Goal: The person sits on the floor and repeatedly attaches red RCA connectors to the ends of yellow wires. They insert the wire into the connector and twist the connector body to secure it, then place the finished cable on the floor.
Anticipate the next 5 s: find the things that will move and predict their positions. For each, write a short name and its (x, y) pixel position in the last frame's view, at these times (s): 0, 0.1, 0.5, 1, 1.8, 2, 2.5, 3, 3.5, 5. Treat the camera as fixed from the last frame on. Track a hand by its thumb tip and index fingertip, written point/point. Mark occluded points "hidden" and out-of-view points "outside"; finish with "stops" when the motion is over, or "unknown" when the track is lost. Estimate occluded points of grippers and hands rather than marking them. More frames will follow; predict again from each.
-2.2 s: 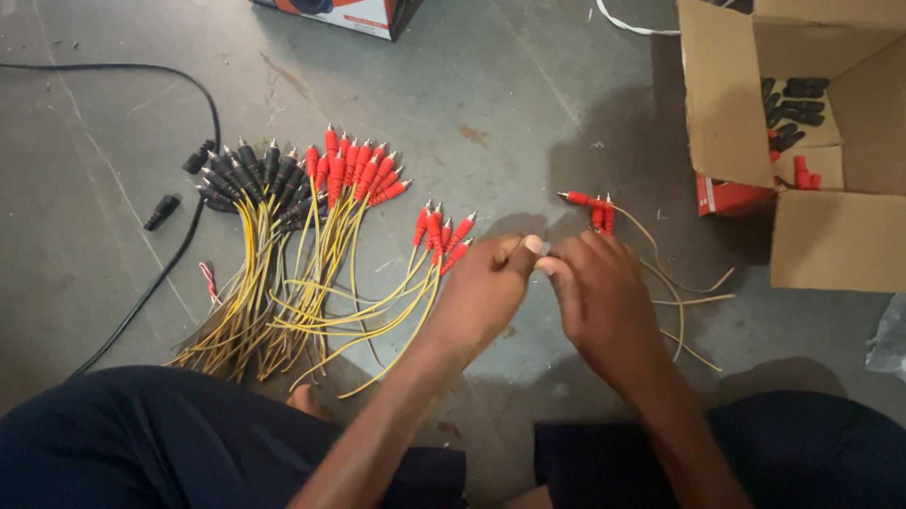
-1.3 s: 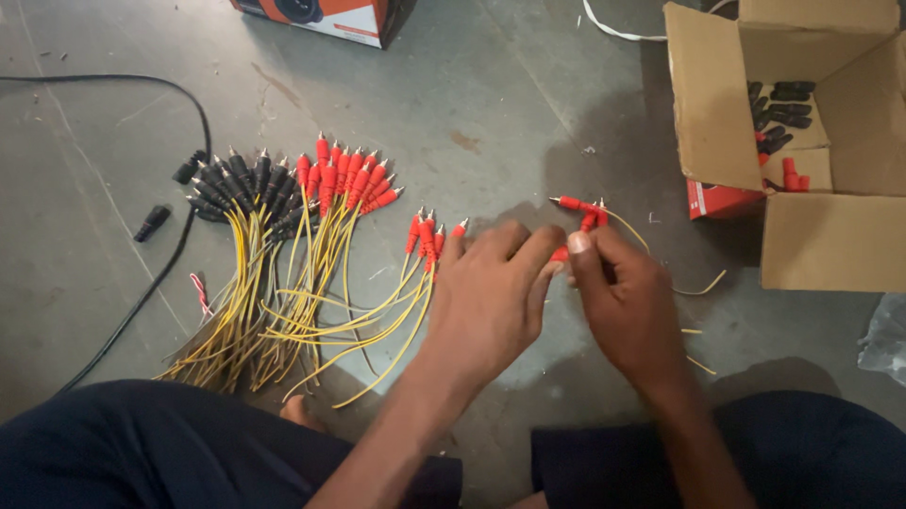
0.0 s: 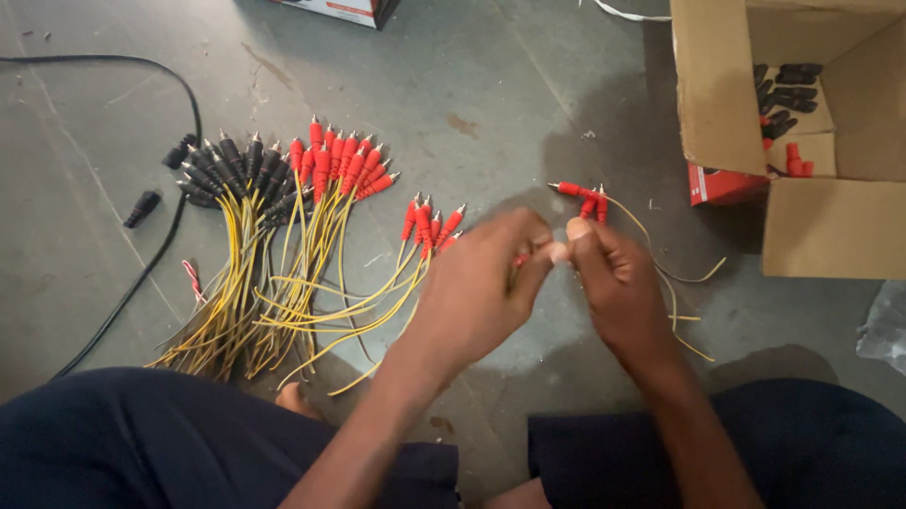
yellow wire with red RCA connector: (545, 254) (561, 253) (550, 261) (546, 246) (529, 236) (536, 248) (549, 256) (553, 239) (548, 236) (530, 238)
left hand: (561, 249)/(539, 249) (567, 265)/(546, 248) (545, 236)/(542, 290) (543, 253)/(547, 242) (500, 191)/(518, 189) (494, 190)/(511, 192) (511, 200)/(525, 203) (503, 197)/(516, 189) (532, 219)/(542, 212) (503, 200)/(507, 243)
right hand: (580, 227)/(570, 265) (583, 228)/(566, 262) (575, 235)/(581, 266) (576, 231)/(567, 223) (534, 261)/(524, 254) (541, 263)/(523, 234) (537, 251)/(537, 262) (545, 256)/(540, 208) (562, 238)/(541, 240) (532, 254)/(541, 229)

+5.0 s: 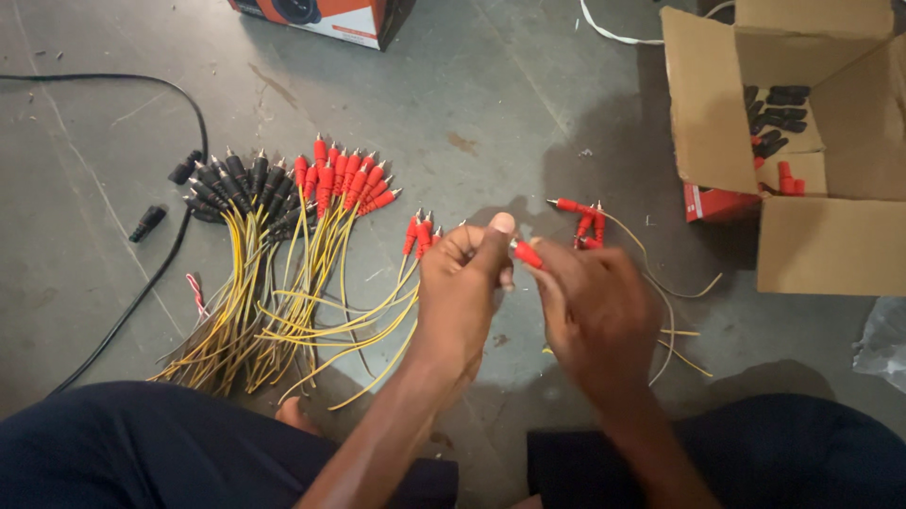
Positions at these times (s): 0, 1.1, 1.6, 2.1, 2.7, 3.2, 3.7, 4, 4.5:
yellow wire with red RCA connector: (528, 254) (536, 264) (546, 253) (539, 252) (542, 264) (536, 259) (530, 245) (543, 237) (524, 235)
left hand: (502, 217)/(506, 259) (521, 226)/(529, 250) (533, 232)/(534, 245) (517, 223)/(521, 247) (526, 228)/(525, 257) (527, 226)/(521, 261) (501, 207)/(505, 246) (522, 228)/(544, 226) (529, 219)/(550, 222)
right hand: (531, 269)/(539, 246) (552, 247)/(540, 310) (570, 244)/(550, 308) (532, 265)/(535, 251) (566, 246)/(559, 317) (555, 253)/(542, 294) (535, 262)/(525, 260) (550, 253)/(526, 257) (557, 253)/(552, 275)

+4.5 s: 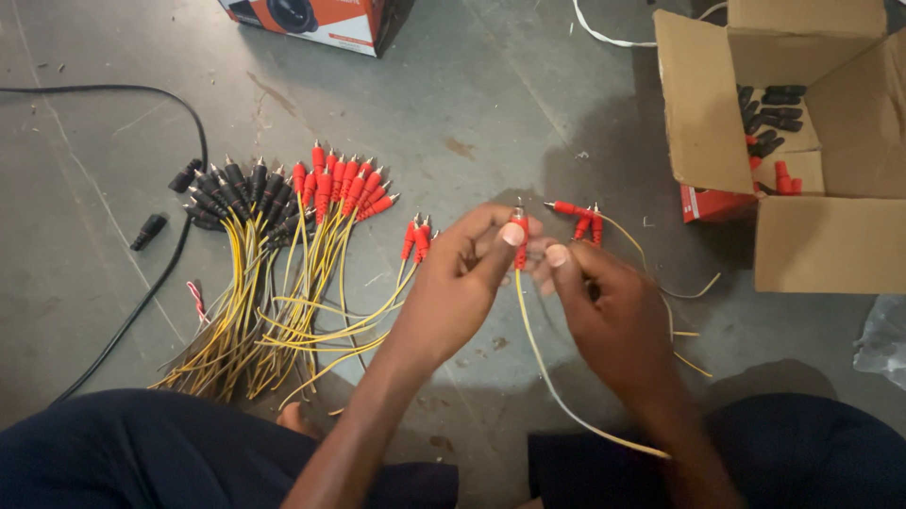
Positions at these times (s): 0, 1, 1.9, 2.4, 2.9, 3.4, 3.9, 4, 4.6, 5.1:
yellow wire with red RCA connector: (520, 238) (522, 287) (536, 284) (545, 277) (595, 255) (568, 220) stops
yellow wire with red RCA connector: hidden (420, 242) (420, 242) (420, 242) (420, 242) (419, 240) (507, 253) (518, 244) (555, 269) (535, 261)
left hand: (525, 222)/(546, 225) (496, 311)/(511, 288) (514, 296)/(516, 305) (528, 295)/(520, 283) (533, 278)/(510, 262) (448, 259)/(412, 255) (505, 282)/(499, 273) (501, 274)/(490, 274) (534, 271)/(529, 261) (514, 232)/(487, 286)
right hand: (554, 255)/(549, 277) (543, 284)/(540, 288) (553, 278)/(554, 287) (564, 249)/(573, 289) (620, 223)/(620, 223) (607, 228)/(623, 200) (512, 266)/(496, 274) (521, 259)/(503, 271) (572, 246)/(585, 300) (533, 280)/(550, 271)

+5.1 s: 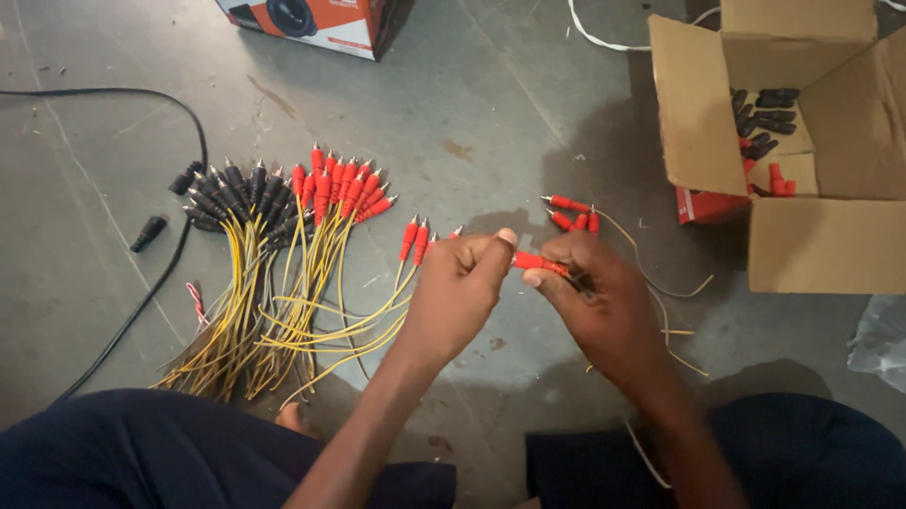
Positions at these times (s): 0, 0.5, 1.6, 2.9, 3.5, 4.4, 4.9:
yellow wire with red RCA connector: (531, 262) (529, 264) (537, 253) (550, 271) (534, 256) (540, 250) (545, 265)
left hand: (510, 233)/(484, 287) (508, 232)/(479, 283) (500, 228)/(501, 237) (477, 205)/(478, 210) (509, 229)/(508, 236) (524, 240)/(533, 239) (525, 253)/(539, 242)
right hand: (529, 281)/(546, 272) (528, 281)/(541, 270) (535, 274)/(535, 239) (542, 291)/(531, 259) (544, 274)/(537, 252) (550, 256)/(539, 244) (566, 252)/(550, 303)

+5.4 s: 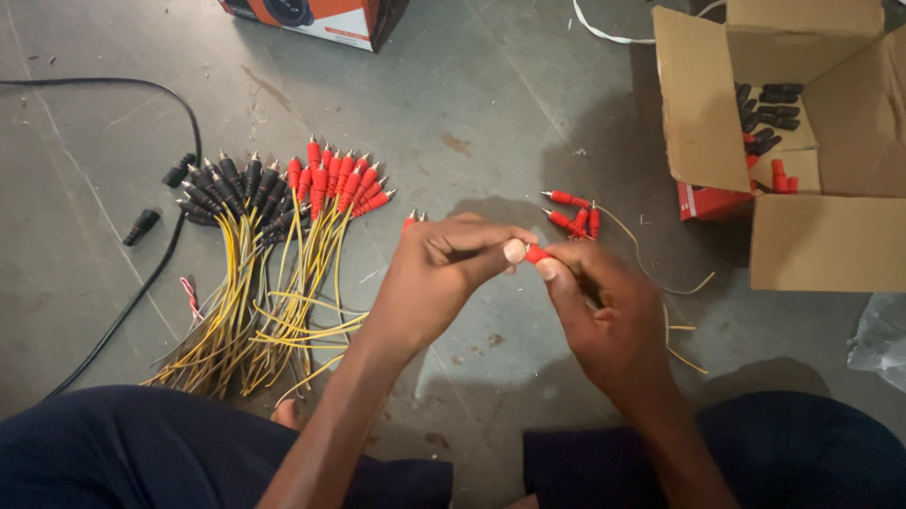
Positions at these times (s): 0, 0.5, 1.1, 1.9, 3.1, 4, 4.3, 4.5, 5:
yellow wire with red RCA connector: (537, 254) (538, 257) (545, 267) (573, 242) (547, 243) stops
left hand: (520, 250)/(535, 238) (523, 254)/(537, 240) (525, 253)/(542, 243) (482, 225)/(495, 222) (510, 252)/(510, 236) (511, 228)/(489, 280) (511, 239)/(490, 276) (510, 228)/(481, 289) (470, 209)/(446, 263)
right hand: (552, 270)/(548, 266) (549, 256)/(537, 286) (558, 243)/(547, 296) (589, 243)/(577, 273) (529, 266)/(508, 274) (531, 273)/(535, 248) (529, 279)/(531, 251) stops

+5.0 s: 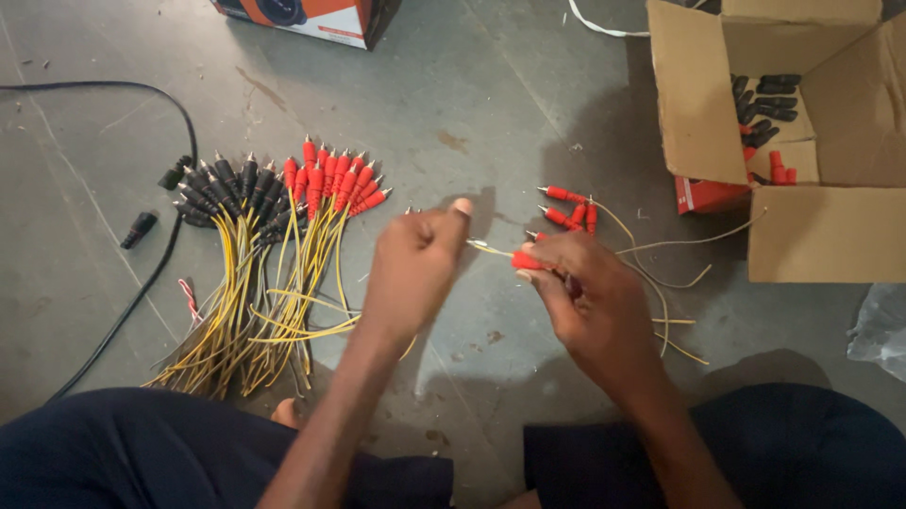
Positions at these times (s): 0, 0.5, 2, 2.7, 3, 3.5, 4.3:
yellow wire with red RCA connector: (529, 262) (556, 277) (535, 258) (525, 244) (530, 250) (531, 245) (539, 268)
left hand: (464, 206)/(442, 260) (505, 225)/(496, 249) (520, 231)/(519, 249) (511, 223)/(511, 246) (518, 228)/(516, 249) (512, 220)/(508, 241) (503, 277)/(515, 263)
right hand: (522, 273)/(528, 252) (525, 264)/(530, 256) (551, 239)/(525, 265) (540, 260)/(533, 260) (539, 251)/(535, 262) (526, 263)/(525, 244) (547, 274)/(551, 273)

